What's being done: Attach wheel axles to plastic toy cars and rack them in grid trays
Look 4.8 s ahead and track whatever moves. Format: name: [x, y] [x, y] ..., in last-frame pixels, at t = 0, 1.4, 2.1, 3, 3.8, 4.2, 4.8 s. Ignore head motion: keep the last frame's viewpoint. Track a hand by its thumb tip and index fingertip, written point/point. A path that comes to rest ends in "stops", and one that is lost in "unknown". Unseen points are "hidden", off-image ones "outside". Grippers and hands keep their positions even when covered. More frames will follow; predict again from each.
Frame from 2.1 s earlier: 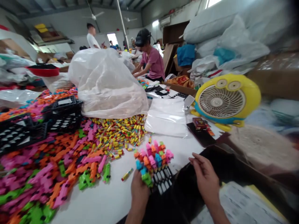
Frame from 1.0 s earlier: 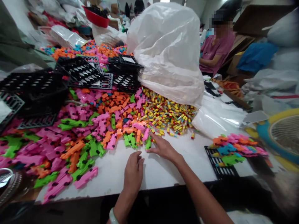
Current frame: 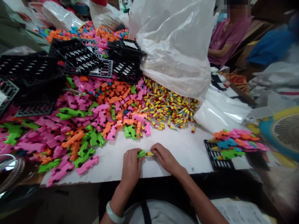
green plastic toy car: [142, 154] [140, 154] [153, 153] [158, 156] [150, 151] [148, 150] [145, 149]
yellow and red axle piece: [149, 154] [148, 155] [162, 152] [166, 155] hidden hidden hidden
yellow and red axle piece: [193, 129] [193, 129] [193, 129] [193, 129] [193, 129] [193, 129] [182, 134]
left hand: [141, 156]/[141, 151] [141, 157]/[143, 151] [153, 157]/[154, 151] [157, 158]/[158, 153] [153, 152]/[144, 145] [152, 151]/[143, 144] [147, 152]/[144, 144]
right hand: [153, 152]/[150, 151] [148, 160]/[144, 156] [156, 157]/[155, 151] [164, 157]/[161, 154] unknown

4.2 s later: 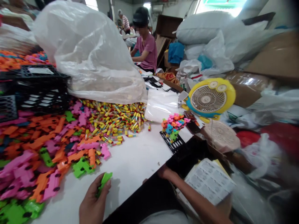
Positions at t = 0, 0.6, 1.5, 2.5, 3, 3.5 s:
green plastic toy car: [105, 182] [102, 183] [105, 189] [100, 184] [92, 185] [98, 187]
yellow and red axle piece: [149, 128] [143, 140] [117, 182] hidden hidden hidden
yellow and red axle piece: hidden hidden hidden [117, 146] [112, 163] [108, 176]
left hand: [110, 179]/[104, 174] [106, 184]/[103, 175] [106, 192]/[108, 181] [102, 184]/[102, 177] [96, 186]/[96, 177] [100, 188]/[102, 178]
right hand: [151, 170]/[150, 164] [142, 140]/[140, 140] [118, 185]/[110, 187] [119, 146]/[116, 146] [111, 166]/[109, 161] [108, 178]/[105, 179]

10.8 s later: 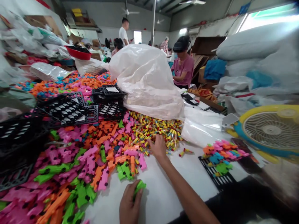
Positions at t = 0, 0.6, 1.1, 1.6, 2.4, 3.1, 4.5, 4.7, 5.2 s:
green plastic toy car: [139, 187] [140, 187] [140, 188] [140, 189] [140, 198] [144, 197] [143, 191] stops
small bunch of yellow and red axle pieces: hidden hidden hidden hidden [149, 191] [156, 183] [152, 188] [155, 174] [154, 167]
left hand: [141, 189]/[140, 181] [141, 190]/[141, 181] [142, 190]/[141, 182] [142, 191]/[141, 183] [142, 201]/[143, 192] [144, 199]/[145, 191] [144, 194]/[145, 187] [144, 193]/[144, 187] [142, 192]/[142, 186]
right hand: [150, 138]/[152, 138] [149, 151]/[143, 150] [152, 158]/[147, 159] [148, 156]/[146, 156] [151, 193]/[146, 192] [157, 183]/[153, 181] [152, 189]/[148, 190] [155, 175]/[151, 174] [151, 165]/[146, 164]

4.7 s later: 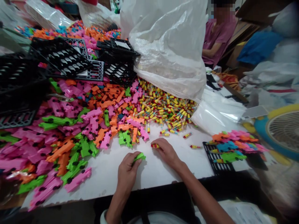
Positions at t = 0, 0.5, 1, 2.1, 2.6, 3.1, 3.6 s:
small bunch of yellow and red axle pieces: [155, 146] [155, 140] [152, 156] [166, 123] [154, 152] [153, 156] [154, 152]
right hand: [154, 147]/[151, 145] [152, 137]/[148, 136] [152, 154]/[144, 152] [163, 122]/[163, 120] [151, 152]/[149, 148] [151, 155]/[146, 155] [150, 153]/[147, 152]

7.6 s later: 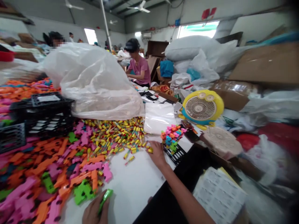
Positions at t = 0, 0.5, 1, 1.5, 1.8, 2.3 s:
green plastic toy car: [106, 199] [106, 204] [106, 199] [109, 206] [109, 204] [111, 202]
left hand: [108, 199]/[105, 190] [107, 204]/[107, 196] [106, 203]/[106, 196] [109, 210]/[111, 201] [109, 208]/[111, 201] [110, 205]/[112, 199]
right hand: [151, 150]/[149, 143] [139, 149]/[135, 145] [121, 144]/[118, 144] [119, 198]/[116, 198] [119, 197]/[114, 196] [120, 197]/[116, 199]

